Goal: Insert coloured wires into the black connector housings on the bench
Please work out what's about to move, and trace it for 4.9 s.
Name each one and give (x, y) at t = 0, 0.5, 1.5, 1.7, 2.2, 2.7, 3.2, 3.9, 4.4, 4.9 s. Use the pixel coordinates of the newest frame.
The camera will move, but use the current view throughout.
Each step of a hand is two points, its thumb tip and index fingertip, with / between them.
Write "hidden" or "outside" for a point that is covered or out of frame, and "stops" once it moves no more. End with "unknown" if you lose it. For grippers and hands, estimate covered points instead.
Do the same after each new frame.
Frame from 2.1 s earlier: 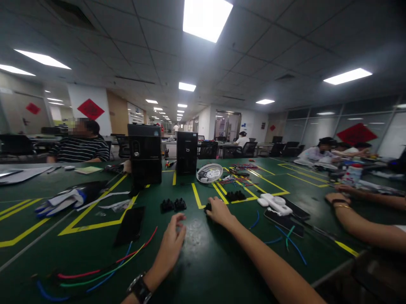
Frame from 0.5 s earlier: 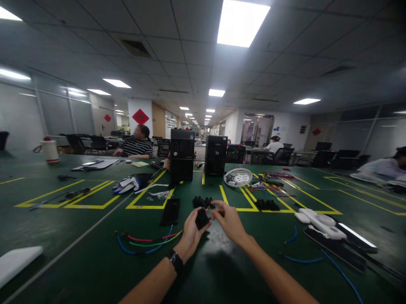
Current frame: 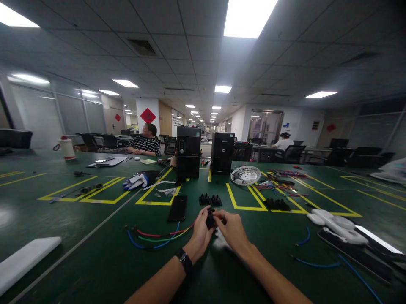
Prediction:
black connector housing: (210, 219) (207, 213) (168, 198) (171, 196) (227, 209) (223, 200) stops
black connector housing: (270, 203) (270, 203) (270, 203) (270, 203) (270, 203) (270, 203) (268, 202) (212, 223) (206, 210) (208, 214)
yellow-green wire: (218, 220) (217, 221) (207, 229) (191, 210) (153, 216) stops
blue wire: (317, 264) (317, 264) (317, 264) (317, 264) (317, 264) (317, 264) (317, 264) (317, 264) (286, 254) (216, 216)
left hand: (207, 210)/(209, 207) (212, 210)/(207, 204) (158, 194)/(166, 189) (151, 190)/(160, 187) (214, 204)/(215, 203) (154, 183)/(160, 181) (225, 216)/(226, 211) (209, 209)/(212, 209) (201, 199)/(209, 199) (204, 201)/(209, 200)
right hand: (215, 217)/(211, 215) (216, 224)/(209, 219) (212, 233)/(210, 240) (194, 222)/(190, 220) (230, 217)/(224, 200) (236, 198)/(234, 189) (256, 206)/(257, 200) (227, 220)/(225, 206) (274, 245)/(270, 246) (214, 210)/(214, 214)

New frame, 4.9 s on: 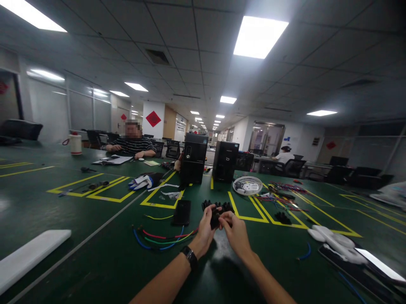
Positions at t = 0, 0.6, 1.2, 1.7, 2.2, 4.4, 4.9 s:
black connector housing: (214, 220) (215, 221) (213, 223) (208, 213) (202, 208) (237, 207) (237, 207)
black connector housing: (282, 218) (282, 218) (282, 218) (282, 218) (282, 218) hidden (219, 228)
blue wire: (223, 222) (222, 224) (220, 229) (215, 226) (211, 210) (170, 230) (170, 230)
left hand: (211, 207)/(215, 206) (214, 211)/(216, 209) (217, 215)/(214, 208) (206, 205)/(208, 205) (196, 200)/(199, 198) (218, 214)/(221, 217) (209, 213)/(218, 217)
right hand: (221, 216)/(220, 220) (221, 220)/(218, 222) (222, 228)/(218, 226) (219, 225)/(218, 235) (214, 213)/(212, 221) unknown

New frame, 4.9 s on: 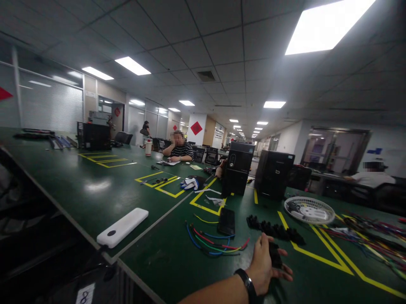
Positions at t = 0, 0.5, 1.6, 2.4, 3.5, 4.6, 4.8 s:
black connector housing: (253, 223) (253, 223) (253, 223) (253, 223) (253, 223) (262, 224) (258, 222)
black connector housing: (266, 228) (266, 228) (266, 228) (266, 228) (266, 228) (273, 231) (325, 252)
black connector housing: (280, 232) (280, 232) (280, 232) (280, 232) (280, 232) (287, 235) (342, 255)
black connector housing: (294, 236) (294, 236) (294, 236) (294, 236) (294, 236) (302, 239) (360, 259)
black connector housing: (274, 255) (272, 250) (270, 247) (268, 243) (249, 221) (318, 242) (381, 265)
short blue wire: hidden hidden (278, 253) (278, 257) (259, 258) hidden hidden
left hand: (260, 233)/(271, 241) (258, 229)/(265, 235) (265, 233)/(263, 232) (273, 241)/(268, 236) (237, 206)/(241, 207) (267, 231)/(263, 221) (265, 227)/(260, 218)

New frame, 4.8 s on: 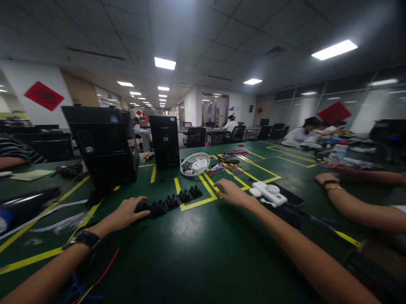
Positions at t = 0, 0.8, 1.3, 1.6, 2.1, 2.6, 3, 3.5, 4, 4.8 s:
black connector housing: (144, 209) (191, 204) (153, 229) (158, 230) (158, 227) (161, 227) (161, 226) (145, 213) (43, 251) outside
blue wire: (279, 231) (255, 217) (175, 234) (171, 245) (170, 245) (171, 252) (171, 246) (136, 246) outside outside
left hand: (150, 210)/(149, 200) (192, 214)/(188, 203) (164, 244)/(147, 223) (165, 249)/(154, 222) (161, 246)/(154, 223) (163, 240)/(159, 222) (151, 229)/(146, 215) (90, 226)/(123, 212) outside/(8, 251) outside
right hand: (221, 195)/(217, 191) (258, 220)/(258, 222) (175, 232)/(174, 228) (172, 244)/(170, 241) (172, 246)/(170, 244) (173, 253)/(166, 251) (169, 251)/(165, 250) (135, 253)/(140, 249) outside/(71, 302) (56, 271)/(59, 265)

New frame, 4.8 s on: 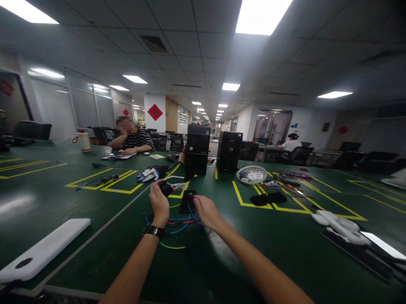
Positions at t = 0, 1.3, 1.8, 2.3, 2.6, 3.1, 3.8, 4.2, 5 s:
black connector housing: (166, 188) (224, 196) stops
bundle of coloured wires: hidden (177, 223) (166, 227) (170, 227) stops
left hand: (156, 185)/(163, 181) (159, 240)/(170, 214) (152, 235)/(160, 208) (154, 233)/(159, 212) (157, 237)/(159, 209) (156, 238)/(160, 212) (157, 229)/(157, 210) (156, 230)/(158, 214) (156, 229)/(161, 214)
right hand: (196, 201)/(193, 201) (191, 224)/(185, 220) (180, 222)/(176, 219) (169, 222)/(166, 223) (166, 221)/(163, 220) (167, 234)/(163, 224) (167, 231)/(164, 224) (166, 235)/(161, 222) (161, 237)/(159, 223)

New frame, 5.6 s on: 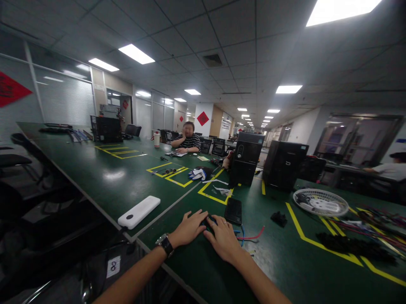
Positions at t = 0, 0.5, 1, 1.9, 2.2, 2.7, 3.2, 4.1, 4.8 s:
black connector housing: (324, 239) (324, 239) (324, 239) (324, 239) (324, 239) (332, 242) (320, 245) (265, 218) (266, 221)
red wire: hidden hidden hidden hidden hidden hidden outside (325, 286) (323, 288)
bundle of coloured wires: (221, 232) (228, 233) outside outside outside outside outside stops
left hand: (204, 228)/(210, 215) (198, 226)/(209, 215) (237, 259)/(250, 244) (276, 219)/(279, 217) (320, 239)/(313, 224) (346, 253)/(332, 241) (331, 254)/(321, 237) (271, 233)/(264, 209) (275, 233)/(267, 213)
right hand: (207, 232)/(207, 217) (215, 228)/(210, 225) (283, 290)/(271, 288) outside outside outside outside (275, 231)/(277, 239) (270, 234)/(272, 242)

